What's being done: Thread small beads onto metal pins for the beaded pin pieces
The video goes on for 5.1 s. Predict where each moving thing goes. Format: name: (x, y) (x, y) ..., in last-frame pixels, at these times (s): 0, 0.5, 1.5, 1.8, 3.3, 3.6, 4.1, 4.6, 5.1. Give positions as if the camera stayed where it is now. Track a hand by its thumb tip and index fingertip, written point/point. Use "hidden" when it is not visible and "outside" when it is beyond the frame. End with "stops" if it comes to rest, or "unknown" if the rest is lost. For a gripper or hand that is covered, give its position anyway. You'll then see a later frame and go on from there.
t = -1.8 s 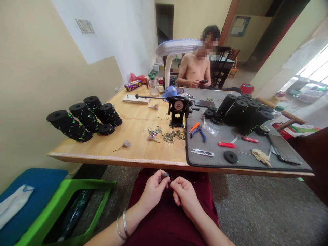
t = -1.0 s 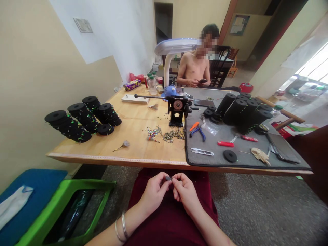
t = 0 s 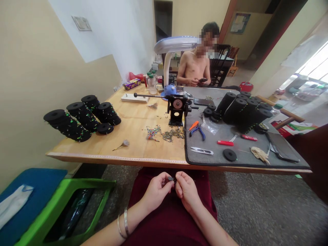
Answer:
gray-tipped pin bundle with white stem: (170, 179) (164, 179) (156, 177) (160, 176) hidden hidden hidden (152, 146) (152, 146)
left hand: (174, 182)/(172, 184) (173, 179)/(172, 182) (167, 176)/(167, 177) (172, 174)/(170, 179) (162, 133)/(163, 134) (166, 133)/(165, 129) (169, 147)/(169, 148) (168, 170)/(169, 172) (168, 169)/(170, 172)
right hand: (177, 173)/(176, 179) (174, 174)/(174, 179) (174, 178)/(177, 184) (173, 180)/(174, 185) (179, 172)/(181, 178) (180, 172)/(182, 178) (178, 174)/(179, 178) (169, 178)/(172, 185) (168, 177)/(172, 184)

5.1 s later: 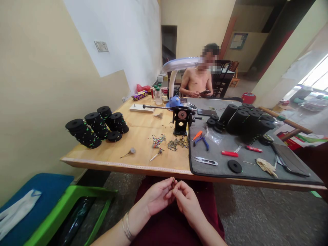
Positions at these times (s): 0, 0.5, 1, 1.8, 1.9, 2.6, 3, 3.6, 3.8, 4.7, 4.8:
silver thread snips: (206, 161) (206, 161) (206, 161) (206, 161) (206, 161) (206, 161) (206, 161) (206, 161) (206, 161) (205, 156) (205, 151)
left hand: (173, 178)/(174, 181) (173, 178)/(174, 181) (172, 177)/(174, 181) (173, 178)/(175, 182) (174, 178)/(175, 182) (175, 176)/(173, 179) (178, 157)/(174, 160) (152, 142)/(150, 147) (157, 145)/(155, 152) (162, 155)/(160, 159) (162, 154)/(160, 158)
right hand: (173, 186)/(177, 194) (173, 186)/(177, 194) (173, 186)/(177, 194) (173, 185)/(177, 193) (173, 184)/(177, 193) (175, 181)/(178, 187) (184, 171)/(184, 176) (190, 160)/(188, 163) (191, 159)/(189, 161) (205, 154)/(205, 154) (206, 149)/(205, 151)

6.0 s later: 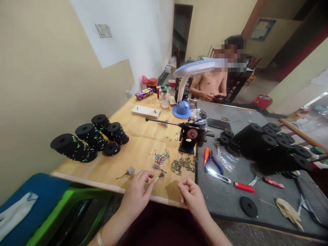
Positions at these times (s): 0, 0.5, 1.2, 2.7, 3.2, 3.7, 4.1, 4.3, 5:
gray-tipped pin bundle with white stem: (159, 177) (167, 187) (171, 189) (167, 187) (167, 192) (163, 205) (160, 213) (161, 215) (163, 219)
left hand: (155, 181)/(155, 179) (171, 188)/(169, 186) (177, 189)/(172, 192) (177, 187)/(172, 190) (177, 192)/(174, 194) (172, 207)/(168, 210) (169, 216)/(166, 219) (169, 218)/(167, 221) (168, 220)/(168, 224)
right hand: (178, 183)/(180, 189) (178, 183)/(179, 190) (176, 184)/(177, 190) (176, 188)/(178, 198) (177, 191)/(178, 200) (173, 211)/(175, 220) (171, 219)/(174, 229) (170, 221)/(174, 231) (171, 218)/(173, 227)

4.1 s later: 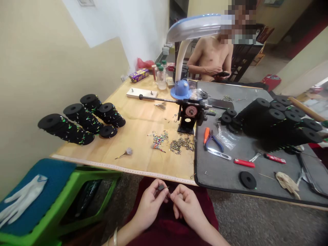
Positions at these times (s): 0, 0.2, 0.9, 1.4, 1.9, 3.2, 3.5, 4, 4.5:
gray-tipped pin bundle with white stem: (161, 188) (161, 190) (164, 193) (166, 194) (163, 193) (162, 190) (160, 190) (157, 186) (156, 186)
left hand: (168, 189)/(166, 191) (169, 191)/(166, 193) (168, 192)/(168, 196) (170, 194)/(170, 197) (172, 196)/(170, 197) (171, 191)/(168, 195) (171, 192)/(169, 193) (163, 186)/(163, 183) (162, 187)/(162, 184)
right hand: (170, 192)/(174, 200) (170, 193)/(174, 201) (170, 190)/(173, 198) (172, 188)/(174, 193) (175, 186)/(176, 192) (173, 185)/(175, 190) (173, 185)/(174, 189) (177, 196)/(177, 200) (177, 189)/(179, 196)

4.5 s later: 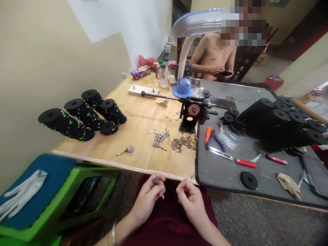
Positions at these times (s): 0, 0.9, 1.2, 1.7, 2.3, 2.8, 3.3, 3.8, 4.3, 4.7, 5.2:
gray-tipped pin bundle with white stem: (156, 184) (158, 187) (158, 189) (165, 193) (165, 193) (166, 194) (167, 193) (165, 189) stops
left hand: (163, 185)/(163, 183) (170, 187)/(167, 194) (169, 188)/(167, 194) (172, 192)/(167, 195) (171, 191)/(167, 195) (174, 191)/(169, 196) (172, 189)/(169, 194) (171, 186)/(167, 192) (171, 188)/(166, 193) (171, 188)/(166, 194) (172, 191)/(167, 197)
right hand: (178, 188)/(180, 195) (171, 193)/(170, 188) (169, 193)/(170, 197) (172, 188)/(176, 195) (171, 190)/(174, 196) (171, 188)/(173, 193) (172, 186)/(173, 193) (171, 187)/(175, 195) (168, 193)/(173, 201) (170, 196)/(174, 200) (171, 190)/(175, 196)

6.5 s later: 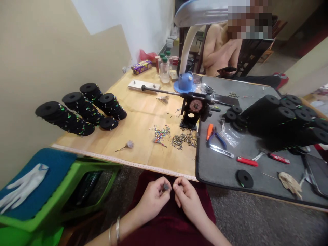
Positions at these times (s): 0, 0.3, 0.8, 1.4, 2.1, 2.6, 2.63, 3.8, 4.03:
gray-tipped pin bundle with white stem: (166, 187) (164, 187) (159, 180) (154, 170) (162, 162) (159, 164) (159, 165) (143, 159) (146, 156)
left hand: (170, 190)/(170, 192) (170, 188)/(170, 192) (166, 180)/(167, 181) (165, 169)/(164, 170) (176, 159)/(175, 162) (173, 165)/(173, 160) (173, 165)/(173, 161) (156, 154)/(156, 160) (155, 152)/(156, 156)
right hand: (174, 183)/(176, 188) (170, 186)/(173, 190) (169, 189)/(174, 194) (224, 167)/(222, 176) (179, 163)/(181, 170) (175, 163)/(179, 170) (174, 163)/(178, 170) (157, 158)/(155, 149) (160, 157)/(162, 162)

